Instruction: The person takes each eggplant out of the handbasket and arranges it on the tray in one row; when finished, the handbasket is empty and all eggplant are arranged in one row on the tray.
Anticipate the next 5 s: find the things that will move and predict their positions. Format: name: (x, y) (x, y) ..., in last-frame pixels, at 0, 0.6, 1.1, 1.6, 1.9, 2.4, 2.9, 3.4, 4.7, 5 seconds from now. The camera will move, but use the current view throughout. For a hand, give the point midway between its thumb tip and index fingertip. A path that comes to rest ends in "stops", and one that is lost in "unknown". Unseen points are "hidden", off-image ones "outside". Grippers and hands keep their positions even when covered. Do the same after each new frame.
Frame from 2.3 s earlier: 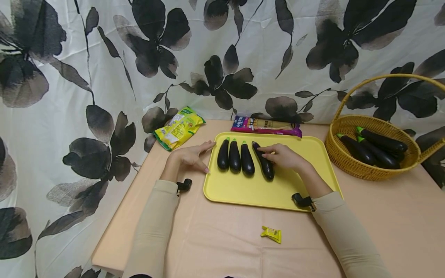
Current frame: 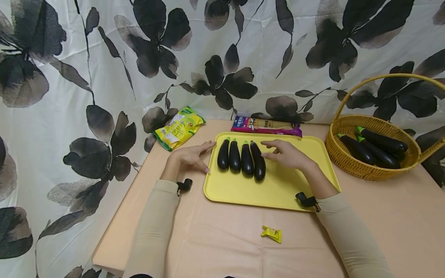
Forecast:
dark purple eggplant: (357, 150) (357, 150) (357, 150) (357, 150) (357, 150) (357, 150) (357, 150) (358, 144) (329, 138) (314, 140)
right hand: (262, 148) (304, 124) (342, 117) (350, 121) (353, 126) (353, 133) (351, 139) (355, 133) (323, 126) (307, 131)

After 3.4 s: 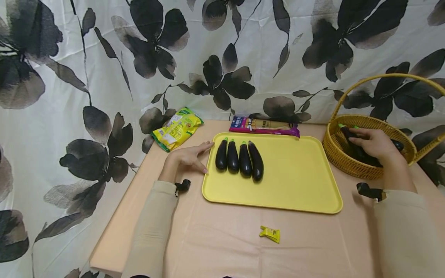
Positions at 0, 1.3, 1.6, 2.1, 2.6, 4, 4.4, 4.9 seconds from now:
dark purple eggplant: (355, 143) (325, 137) (311, 139) (294, 148) (284, 155) (271, 161) stops
right hand: (351, 132) (320, 125) (305, 130) (286, 142) (273, 149) (264, 155) (265, 154) (275, 139)

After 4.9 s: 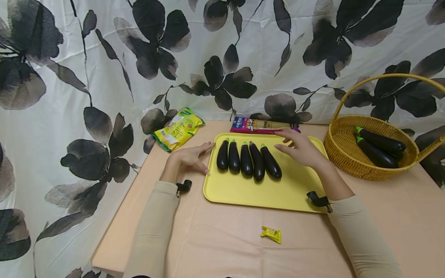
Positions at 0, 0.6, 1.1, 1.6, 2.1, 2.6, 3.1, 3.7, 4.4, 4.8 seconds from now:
dark purple eggplant: (382, 141) (382, 141) (382, 141) (382, 141) (370, 138) (369, 138) (363, 132) (336, 135) (302, 142) (297, 147)
right hand: (275, 139) (320, 117) (351, 116) (363, 124) (371, 131) (372, 133) (365, 122) (341, 124) (303, 134) (295, 140)

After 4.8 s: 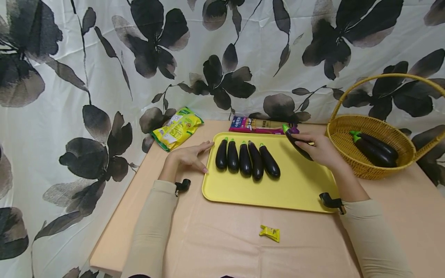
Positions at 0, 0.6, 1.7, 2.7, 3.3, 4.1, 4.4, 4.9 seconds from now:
dark purple eggplant: (300, 145) (292, 159) (287, 161) (284, 162) stops
right hand: (294, 139) (283, 152) (279, 156) (276, 156) (276, 155) (310, 127) (328, 121) (346, 122)

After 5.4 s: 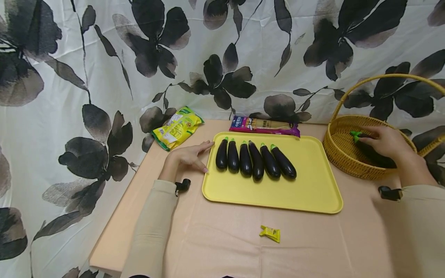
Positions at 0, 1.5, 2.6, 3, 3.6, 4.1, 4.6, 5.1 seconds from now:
dark purple eggplant: (375, 154) (368, 154) (349, 134) (326, 139) (309, 151) (304, 162) (302, 165) (299, 165)
right hand: (362, 131) (359, 139) (347, 120) (322, 126) (302, 141) (294, 152) (291, 156) (289, 156)

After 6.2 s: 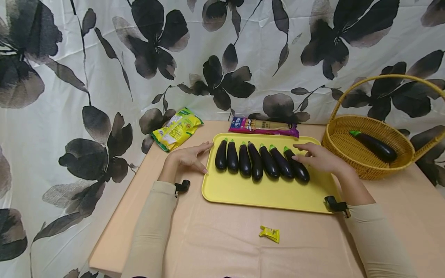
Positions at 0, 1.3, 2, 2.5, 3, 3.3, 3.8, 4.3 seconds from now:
dark purple eggplant: (376, 146) hidden hidden hidden (365, 148) (363, 138) (358, 133) (341, 135)
right hand: (294, 150) (351, 124) unknown

